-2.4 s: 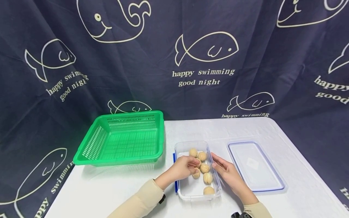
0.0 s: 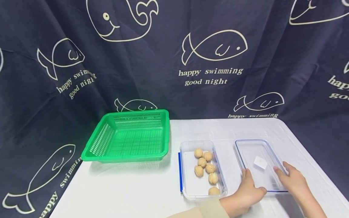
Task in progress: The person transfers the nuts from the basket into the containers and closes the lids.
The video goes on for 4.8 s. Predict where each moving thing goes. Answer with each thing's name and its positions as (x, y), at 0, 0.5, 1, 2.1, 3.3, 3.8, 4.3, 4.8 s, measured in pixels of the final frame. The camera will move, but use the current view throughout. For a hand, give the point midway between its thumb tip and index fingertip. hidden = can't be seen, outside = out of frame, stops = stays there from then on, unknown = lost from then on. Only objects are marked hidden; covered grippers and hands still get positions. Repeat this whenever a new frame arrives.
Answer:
clear plastic lid with blue rim: (261, 165) (248, 149) (223, 137) (206, 121) (201, 157) (201, 160) (202, 163) (203, 166)
right hand: (286, 164) (271, 149) (246, 139) (232, 123) (218, 148) (216, 149) (216, 150) (218, 154)

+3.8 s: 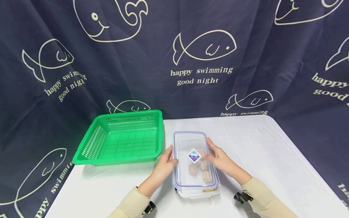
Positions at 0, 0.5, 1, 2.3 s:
left hand: (178, 153) (179, 158) stops
right hand: (209, 147) (209, 148) (211, 152) (215, 157)

